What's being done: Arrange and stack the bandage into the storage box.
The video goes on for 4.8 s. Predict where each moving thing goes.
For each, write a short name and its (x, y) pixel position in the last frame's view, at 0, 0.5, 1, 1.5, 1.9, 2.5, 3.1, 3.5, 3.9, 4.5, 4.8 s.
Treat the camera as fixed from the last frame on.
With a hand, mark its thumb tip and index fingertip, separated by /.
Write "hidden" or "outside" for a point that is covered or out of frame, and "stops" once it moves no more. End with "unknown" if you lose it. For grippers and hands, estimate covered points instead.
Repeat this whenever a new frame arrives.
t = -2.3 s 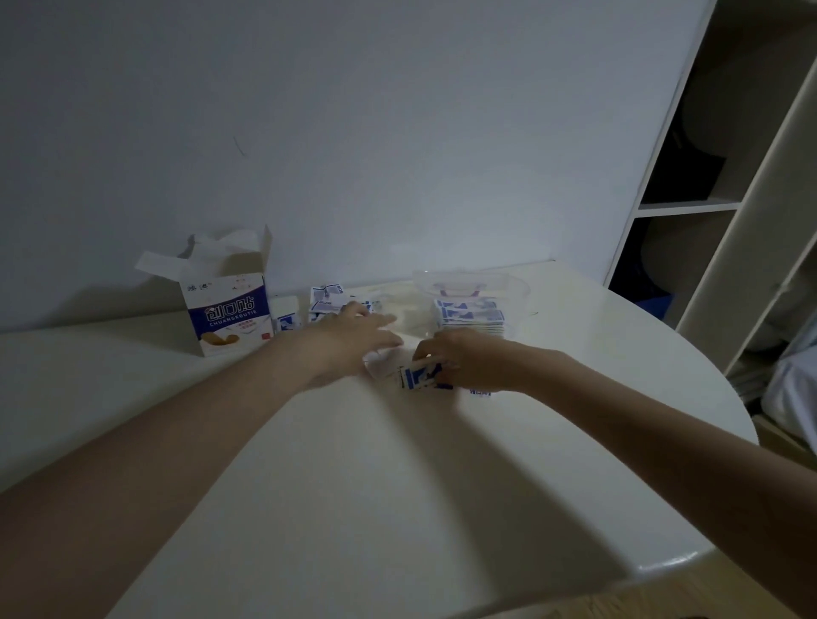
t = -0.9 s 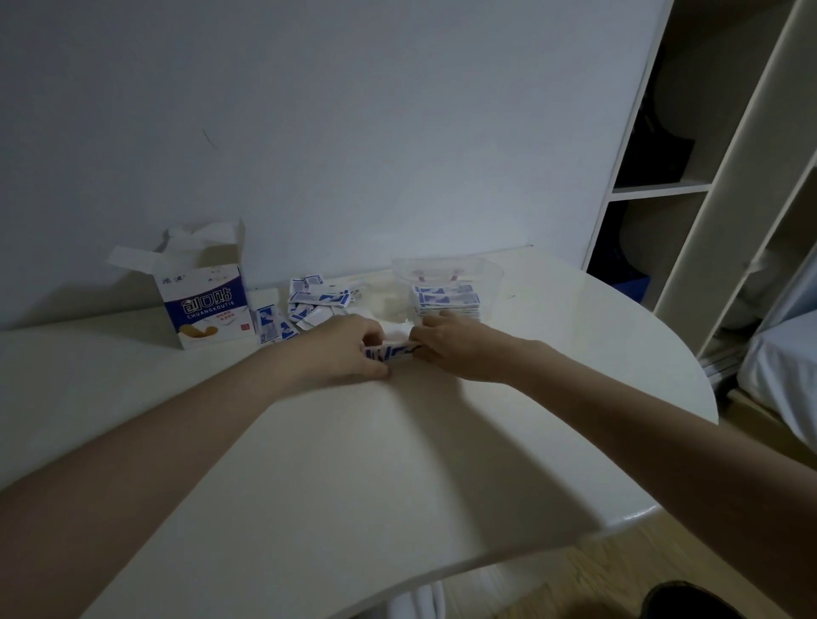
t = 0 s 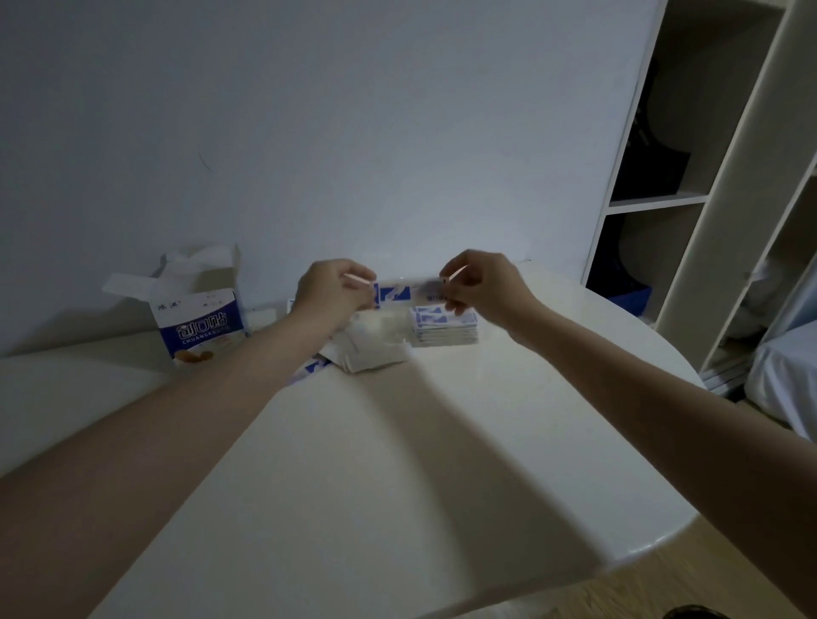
bunch of blue-and-white wrapped bandages: (410, 292) (442, 290) (444, 302) (445, 306) (447, 305) (447, 305) hidden hidden hidden hidden hidden
bunch of blue-and-white wrapped bandages: hidden hidden hidden hidden hidden hidden (349, 361) (369, 369) (390, 333) (371, 348) (353, 356)
left hand: (373, 297)/(377, 282) (406, 273)/(412, 267) (420, 274)/(414, 278) (430, 276)/(414, 276) (445, 274)/(431, 290) (404, 238)/(394, 247) (311, 364)/(328, 342) (336, 351)/(352, 347) (316, 333)/(305, 338) (327, 363)/(303, 369) (331, 368)/(319, 371)
right hand: (444, 286)/(442, 284) (469, 277)/(467, 272) (468, 285)/(465, 279) (467, 288)/(469, 287) (454, 280)/(470, 293) (428, 235)/(436, 255) (362, 377)/(358, 353) (386, 378)/(365, 359) (380, 326)/(386, 328) (363, 341)/(363, 332) (343, 349)/(339, 344)

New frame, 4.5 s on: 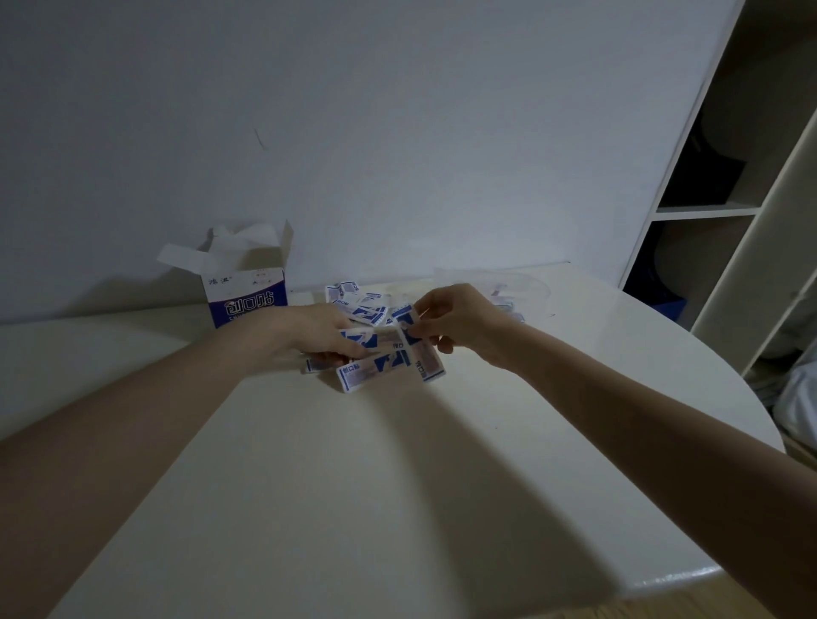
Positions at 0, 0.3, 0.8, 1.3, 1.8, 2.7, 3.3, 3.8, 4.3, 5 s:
bunch of blue-and-white wrapped bandages: (419, 342) (397, 349) (437, 302) (410, 289) (423, 360) (442, 345) (490, 291) (493, 305) (496, 308) hidden
left hand: (370, 353)/(348, 358) (373, 358)/(363, 360) (367, 349)/(357, 352) (398, 315)/(402, 328) (404, 370)/(399, 344) (411, 340)/(418, 346) (460, 278)/(462, 274) (477, 270)/(460, 295) (485, 272)/(463, 297) (325, 342)/(320, 352)
right hand: (411, 334)/(412, 324) (389, 340)/(383, 335) (430, 286)/(434, 299) (406, 285)/(407, 281) (426, 352)/(423, 345) (465, 342)/(461, 348) (522, 285)/(518, 276) (532, 283)/(532, 286) (526, 291)/(525, 306) (356, 308)/(356, 299)

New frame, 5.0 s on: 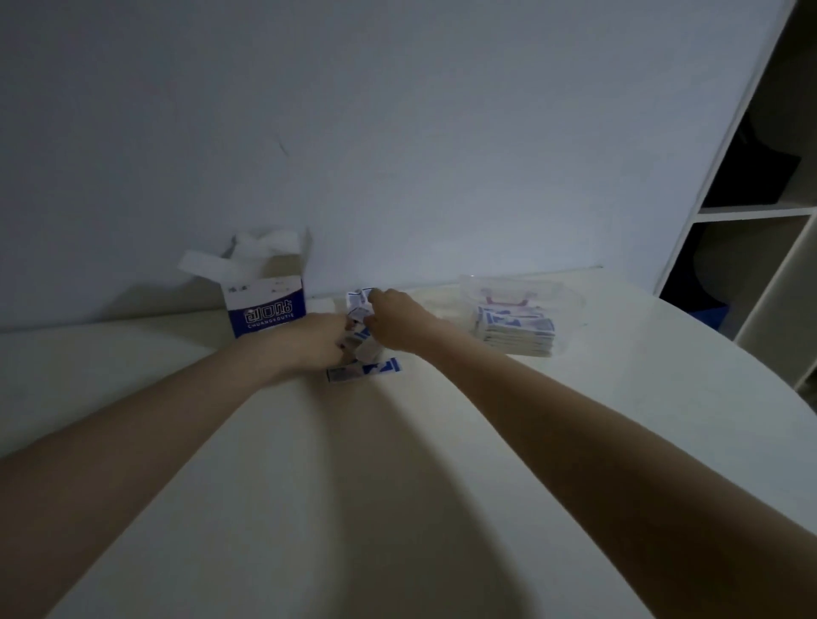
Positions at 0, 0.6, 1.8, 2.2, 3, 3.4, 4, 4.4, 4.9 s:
bunch of blue-and-white wrapped bandages: hidden (390, 350) (431, 324) (450, 369) (430, 351) (441, 325) (469, 284) (414, 279) (423, 365)
single wrapped bandage: hidden hidden hidden hidden hidden (375, 346) (382, 275) hidden hidden
left hand: (345, 351)/(341, 362) (358, 302)/(357, 304) (420, 363)/(388, 348) (395, 362)/(400, 361) (407, 364)/(416, 355) (390, 354)/(387, 353) (361, 289)/(352, 292) (377, 362)/(360, 362) (381, 367)/(372, 376)
right hand: (377, 316)/(377, 306) (405, 323)/(401, 317) (444, 321)/(441, 328) (453, 370)/(454, 369) (420, 345)/(439, 353) (432, 312)/(427, 309) (467, 275)/(454, 269) (421, 279)/(418, 260) (407, 357)/(412, 366)

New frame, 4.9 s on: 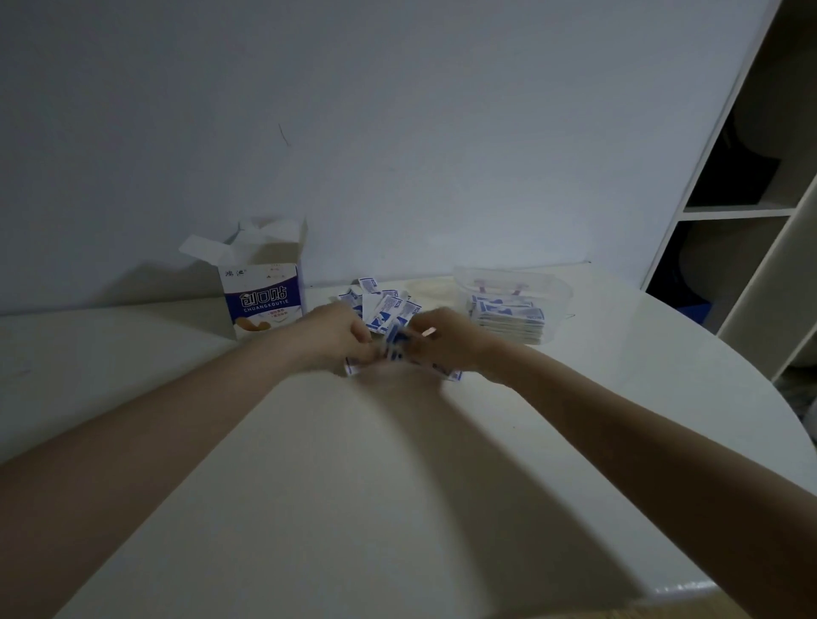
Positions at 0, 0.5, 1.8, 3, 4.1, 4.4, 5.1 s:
bunch of blue-and-white wrapped bandages: (419, 350) (403, 315) (431, 351) (440, 304) (422, 359) (430, 354) (508, 260)
left hand: (379, 352)/(369, 359) (336, 353)/(367, 344) (381, 305)/(382, 304) (372, 303)/(367, 305) (399, 362)/(396, 360) (392, 344)/(402, 336) (476, 249)/(474, 245)
right hand: (403, 342)/(408, 351) (409, 304)/(399, 281) (413, 343)/(412, 341) (424, 289)/(435, 278) (443, 358)/(448, 357) (465, 344)/(446, 351) (540, 254)/(536, 254)

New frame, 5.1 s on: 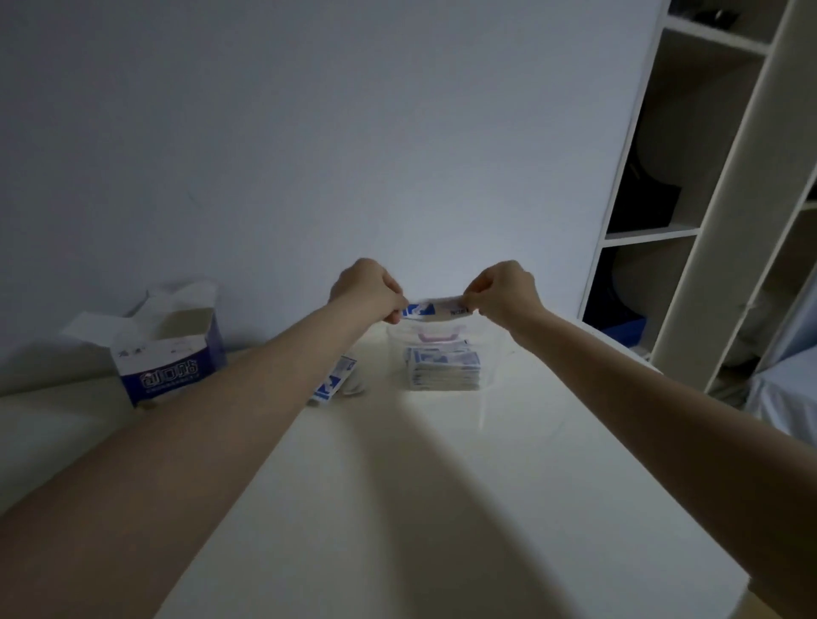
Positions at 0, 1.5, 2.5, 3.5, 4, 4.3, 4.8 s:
bunch of blue-and-white wrapped bandages: (434, 309) (443, 341) (441, 342) hidden hidden hidden hidden
bunch of blue-and-white wrapped bandages: hidden hidden (317, 401) (333, 378) (335, 365) (348, 362) (357, 404)
left hand: (404, 298)/(400, 296) (420, 329)/(415, 338) (296, 386)/(293, 393) (306, 385)/(303, 386) (317, 369)/(323, 365) (339, 371)/(330, 362) (340, 410)/(329, 410)
right hand: (468, 298)/(465, 298) (465, 323)/(464, 333) (332, 397)/(322, 383) (363, 390)/(359, 402) (345, 379)/(366, 360) (373, 356)/(375, 360) (368, 402)/(366, 398)

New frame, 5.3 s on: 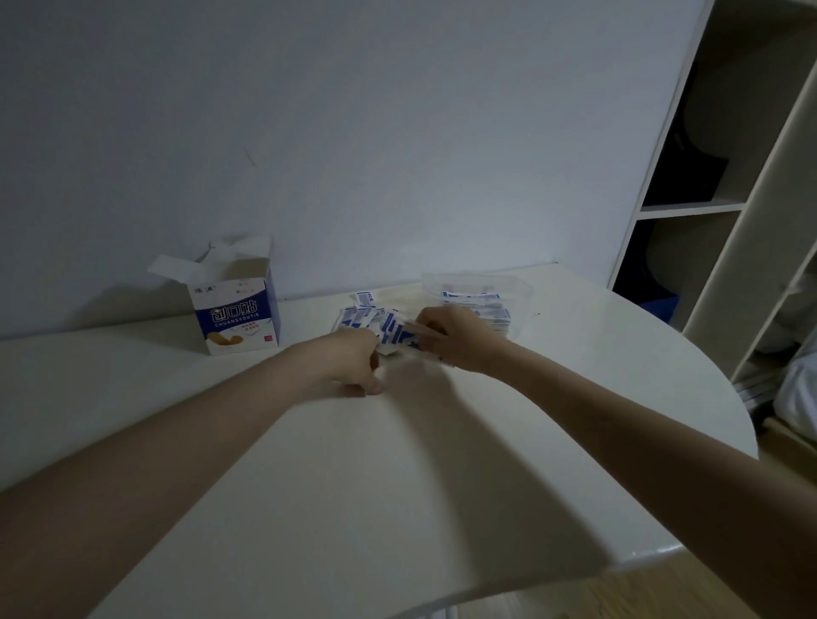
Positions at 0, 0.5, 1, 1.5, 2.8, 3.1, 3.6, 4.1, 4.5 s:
bunch of blue-and-white wrapped bandages: (411, 331) (423, 315) (399, 303) (397, 357) (413, 327) (391, 331) (387, 336) (384, 363) (383, 365)
single wrapped bandage: (387, 379) (375, 358) hidden hidden hidden hidden hidden hidden hidden
single wrapped bandage: hidden hidden hidden hidden (356, 379) (367, 403) stops
left hand: (381, 388)/(370, 375) (372, 372)/(364, 369) (349, 296)/(346, 301) (354, 333)/(335, 314) (364, 370)/(354, 358) (359, 348)/(362, 346) (361, 349)/(374, 335) (352, 339)/(340, 314) (318, 336)/(316, 337)
right hand: (417, 337)/(417, 339) (424, 309)/(432, 322) (418, 300)/(408, 290) (408, 350)/(403, 347) (418, 323)/(416, 333) (396, 333)/(402, 337) (391, 334)/(394, 342) (399, 351)/(395, 352) (401, 352)/(396, 356)

